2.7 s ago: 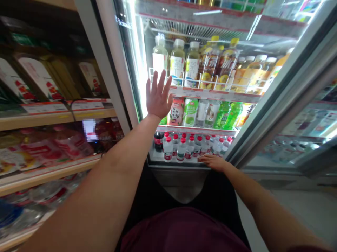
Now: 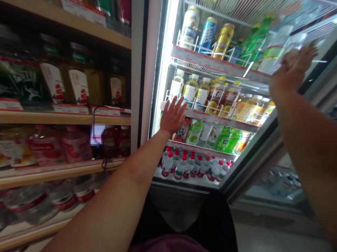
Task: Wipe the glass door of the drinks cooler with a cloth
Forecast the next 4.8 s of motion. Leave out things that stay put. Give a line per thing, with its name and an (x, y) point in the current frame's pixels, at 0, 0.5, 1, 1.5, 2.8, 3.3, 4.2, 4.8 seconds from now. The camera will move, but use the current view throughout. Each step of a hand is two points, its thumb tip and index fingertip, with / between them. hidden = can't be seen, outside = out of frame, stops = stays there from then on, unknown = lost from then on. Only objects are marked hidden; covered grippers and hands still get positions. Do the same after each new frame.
small beige cloth: (294, 57) (288, 48) (257, 60) (238, 82) (195, 158) (188, 155) (209, 103) (245, 35)
left hand: (184, 115)/(188, 103) (184, 115)/(187, 103) (184, 115)/(187, 103) (184, 115)/(188, 102) (184, 115)/(187, 102) (183, 115)/(187, 102) (201, 117)/(216, 114) (243, 60)/(254, 57)
right hand: (280, 69)/(305, 48) (277, 57)/(299, 35) (249, 71)/(255, 51) (232, 96)/(230, 82) (202, 166)/(191, 163) (194, 161)/(185, 160) (227, 110)/(238, 94) (251, 103)/(258, 90)

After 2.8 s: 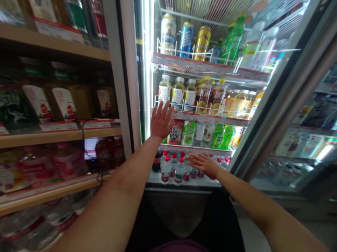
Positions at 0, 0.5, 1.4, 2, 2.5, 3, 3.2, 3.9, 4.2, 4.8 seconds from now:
small beige cloth: (191, 159) (183, 157) (195, 104) (217, 36) outside (183, 6) (177, 15) (170, 48) (168, 62) (166, 87)
left hand: (173, 119)/(174, 106) (172, 119)/(174, 106) (190, 119)/(203, 114) (220, 60)/(231, 55) outside (182, 10)/outside (176, 22)/outside (171, 56)/(168, 35) (173, 70)/(169, 53) (170, 94)/(169, 78)
right hand: (199, 167)/(188, 165) (190, 162)/(181, 162) (214, 109)/(221, 92) (235, 99)/(241, 85) (236, 101)/(242, 84) (236, 101)/(241, 85) (236, 101)/(242, 84) (236, 101)/(242, 87) stops

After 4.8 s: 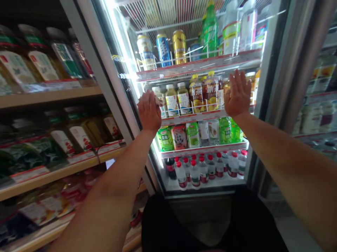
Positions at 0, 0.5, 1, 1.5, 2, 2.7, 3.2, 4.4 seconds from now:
small beige cloth: (153, 100) (158, 122) (165, 140) (176, 162) (182, 171) (194, 165) (193, 140) (179, 117)
left hand: (158, 105)/(153, 91) (162, 125)/(160, 115) (169, 145)/(168, 136) (176, 168)/(182, 160) (183, 180)/(190, 173) (191, 174)/(199, 173) (191, 147)/(196, 145) (176, 127)/(171, 115)
right hand: (229, 91)/(229, 75) (227, 93)/(229, 75) (228, 93)/(229, 74) (229, 92)/(229, 74) (228, 92)/(229, 73) (228, 92)/(229, 73) (228, 91)/(229, 75) (187, 122)/(174, 119)

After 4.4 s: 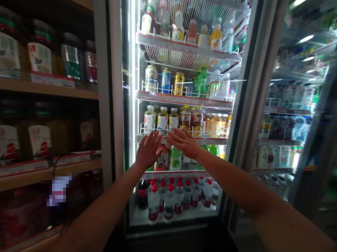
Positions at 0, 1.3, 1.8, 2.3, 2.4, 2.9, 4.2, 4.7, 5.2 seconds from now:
small beige cloth: (170, 139) hidden (203, 74) (208, 95) (208, 98) (206, 109) (200, 141) (197, 149) (196, 158)

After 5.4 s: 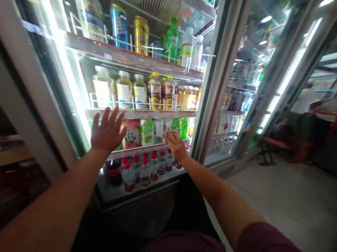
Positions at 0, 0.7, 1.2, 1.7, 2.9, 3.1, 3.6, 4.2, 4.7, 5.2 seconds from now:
small beige cloth: (167, 137) (166, 153) (166, 156) (167, 164) (152, 140) (149, 136) (139, 95) (147, 104) (152, 151) (142, 133)
left hand: (128, 128)/(124, 112) (126, 128)/(125, 112) (127, 128)/(125, 112) (127, 127)/(125, 112) (147, 148)/(156, 139) (144, 144)/(155, 137) (139, 100)/(147, 94) (145, 114)/(156, 108) (150, 159)/(158, 156) (140, 139)/(150, 138)
right hand: (169, 142)/(164, 137) (168, 156)/(163, 153) (169, 161)/(163, 158) (168, 166)/(163, 165) (150, 142)/(149, 142) (156, 134)/(156, 134) (175, 115)/(186, 90) (182, 119)/(185, 93) (191, 113)/(185, 92) (186, 112)/(183, 93)

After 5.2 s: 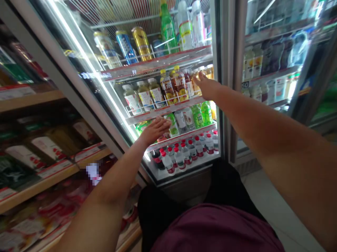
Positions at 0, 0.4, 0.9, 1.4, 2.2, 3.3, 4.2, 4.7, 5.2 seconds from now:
small beige cloth: (164, 126) (134, 72) hidden hidden (138, 135) (158, 158) (162, 116) (156, 107) (146, 106)
left hand: (163, 131)/(172, 128) (136, 80)/(141, 79) unknown
right hand: (200, 96)/(191, 78) (193, 93)/(192, 79) (196, 97)/(192, 77) (203, 99)/(194, 77) (202, 100)/(194, 77) (202, 99)/(193, 77) (195, 100)/(186, 84) (165, 119)/(155, 115) (154, 116)/(144, 112)

